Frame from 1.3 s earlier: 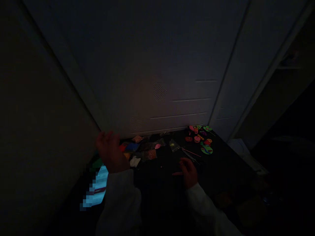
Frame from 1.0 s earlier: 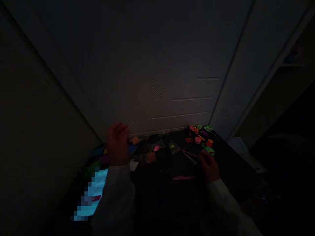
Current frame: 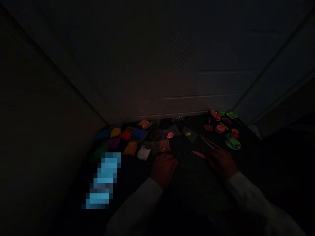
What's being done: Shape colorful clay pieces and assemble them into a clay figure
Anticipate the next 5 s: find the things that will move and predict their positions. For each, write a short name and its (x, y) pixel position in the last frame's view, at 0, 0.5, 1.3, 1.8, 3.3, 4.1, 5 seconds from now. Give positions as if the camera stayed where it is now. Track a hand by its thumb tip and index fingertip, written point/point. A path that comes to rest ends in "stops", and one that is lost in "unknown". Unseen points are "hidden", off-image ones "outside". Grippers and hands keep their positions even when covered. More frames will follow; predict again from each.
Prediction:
clear bag of pink clay: (171, 134) (171, 134) (170, 136) (171, 136) (170, 141) stops
left hand: (178, 163)/(180, 163) (178, 160)/(179, 159) (176, 163)/(179, 157) (170, 137)/(171, 136) (170, 143)/(170, 138) stops
right hand: (208, 158)/(206, 156) (195, 157)/(191, 153) (173, 130)/(176, 131) (179, 133)/(179, 131) (177, 144)/(174, 140) (176, 146)/(174, 146) (178, 142)/(175, 140)

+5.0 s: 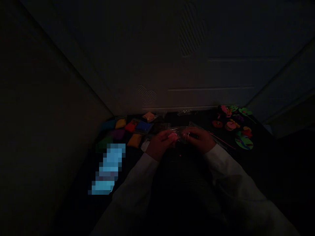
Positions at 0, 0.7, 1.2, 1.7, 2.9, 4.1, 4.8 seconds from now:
clear bag of pink clay: (175, 136) (173, 134) (176, 133) (177, 129) stops
small piece of pink clay: hidden hidden (197, 123) hidden (183, 150) (183, 136) (181, 143)
left hand: (175, 137)/(175, 133) (174, 134)/(171, 132) (176, 133)/(173, 133) (172, 147)/(177, 137) (165, 137)/(165, 134) (168, 138)/(169, 137) (169, 139)/(170, 137)
right hand: (184, 137)/(180, 135) (189, 131)/(187, 129) (201, 121)/(198, 118) unknown

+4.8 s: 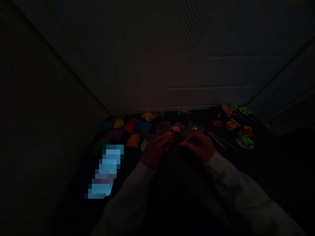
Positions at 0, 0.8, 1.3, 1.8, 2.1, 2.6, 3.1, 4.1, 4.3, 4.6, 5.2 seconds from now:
small piece of pink clay: (182, 144) (177, 159) hidden hidden hidden hidden hidden (178, 159) (177, 156) stops
left hand: (169, 139)/(170, 138) (147, 132)/(150, 131) (143, 132)/(147, 131) stops
right hand: (181, 143)/(184, 142) (182, 173)/(176, 159) (182, 179)/(175, 164) (181, 183)/(173, 165) (181, 182)/(173, 164) (181, 183)/(172, 165) (180, 180)/(173, 161) (179, 164)/(178, 158) (182, 164)/(177, 156) (182, 162)/(176, 157) (179, 158)/(177, 156)

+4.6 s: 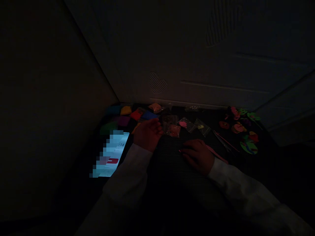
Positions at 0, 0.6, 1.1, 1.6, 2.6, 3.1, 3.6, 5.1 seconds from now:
right hand: (186, 156)/(180, 151) (182, 152)/(181, 150) (183, 156)/(182, 150) (184, 169)/(178, 151) (184, 173)/(175, 155) (181, 156)/(181, 149) (183, 157)/(183, 154) (178, 172)/(177, 151)

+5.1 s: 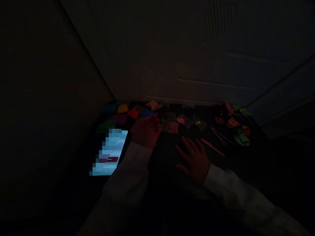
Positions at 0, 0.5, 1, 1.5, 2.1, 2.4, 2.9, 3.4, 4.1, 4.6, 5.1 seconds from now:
right hand: (178, 166)/(176, 147) (177, 166)/(176, 147) (178, 166)/(176, 146) (178, 165)/(176, 145) (183, 155)/(182, 140) (180, 152)/(180, 149) (183, 155)/(183, 148) (178, 171)/(174, 151) (178, 170)/(175, 150) unknown

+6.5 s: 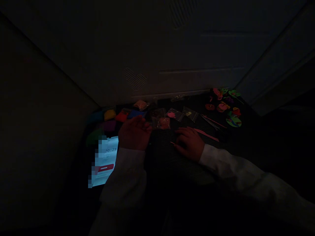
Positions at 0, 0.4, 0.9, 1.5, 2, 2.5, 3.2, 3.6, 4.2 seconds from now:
right hand: (176, 147)/(177, 143) (178, 157)/(172, 141) (175, 161)/(169, 143) (174, 161)/(168, 143) (174, 162)/(168, 143) (173, 159)/(168, 141) (178, 148)/(176, 136) (175, 142)/(176, 140) (178, 157)/(174, 141)

